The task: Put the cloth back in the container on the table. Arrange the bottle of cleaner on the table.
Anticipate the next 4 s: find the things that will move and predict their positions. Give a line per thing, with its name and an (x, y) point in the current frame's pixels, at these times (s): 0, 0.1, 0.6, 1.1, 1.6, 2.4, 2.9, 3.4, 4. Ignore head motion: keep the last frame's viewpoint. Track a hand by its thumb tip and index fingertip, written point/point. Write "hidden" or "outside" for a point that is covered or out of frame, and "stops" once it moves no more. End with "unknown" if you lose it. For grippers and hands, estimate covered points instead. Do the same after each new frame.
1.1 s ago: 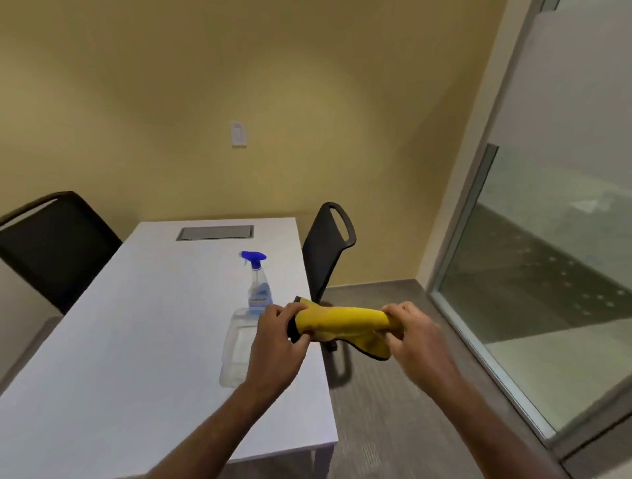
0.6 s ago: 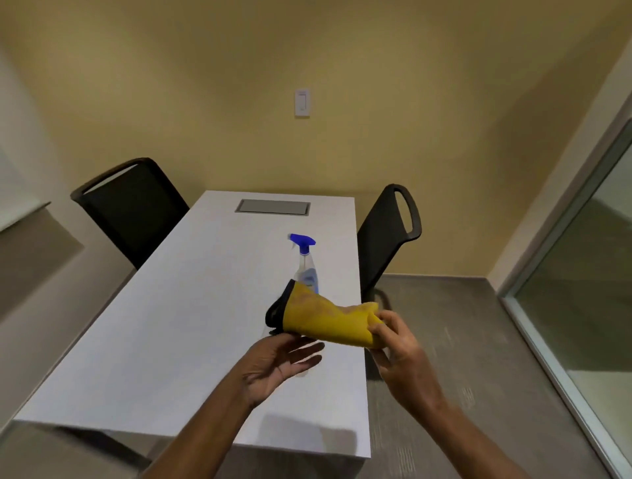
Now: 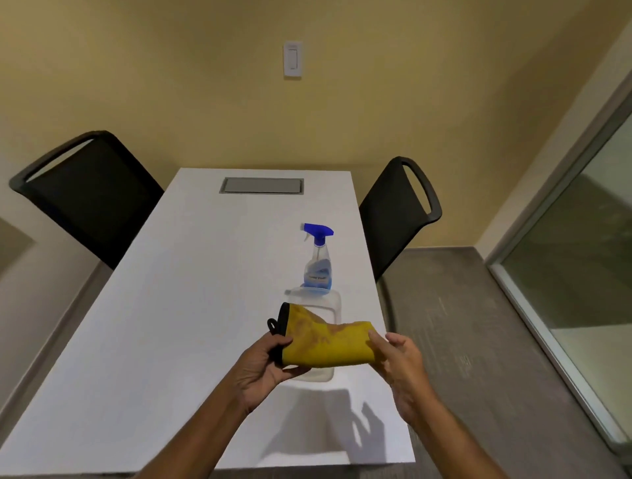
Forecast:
yellow cloth with black trim: (326, 341) (321, 341) (319, 332) (316, 332) stops
spray bottle with blue nozzle: (318, 263) (318, 263) (318, 263) (318, 263) (318, 263) (319, 261) (319, 239) (315, 276) (312, 292)
left hand: (292, 344)/(296, 332) (287, 344)/(291, 332) (293, 330)/(288, 330) (292, 325)/(292, 334) (295, 330)/(293, 329) (317, 264)/(310, 249) (318, 246)/(308, 230) (315, 278)/(307, 261) (312, 292)/(305, 279)
right hand: (371, 329)/(376, 335) (363, 336)/(362, 342) (340, 333)/(349, 319) (332, 327)/(334, 324) (320, 338)/(326, 338) (317, 260)/(326, 247) (316, 242)/(322, 226) (314, 275)/(316, 260) (310, 291)/(315, 277)

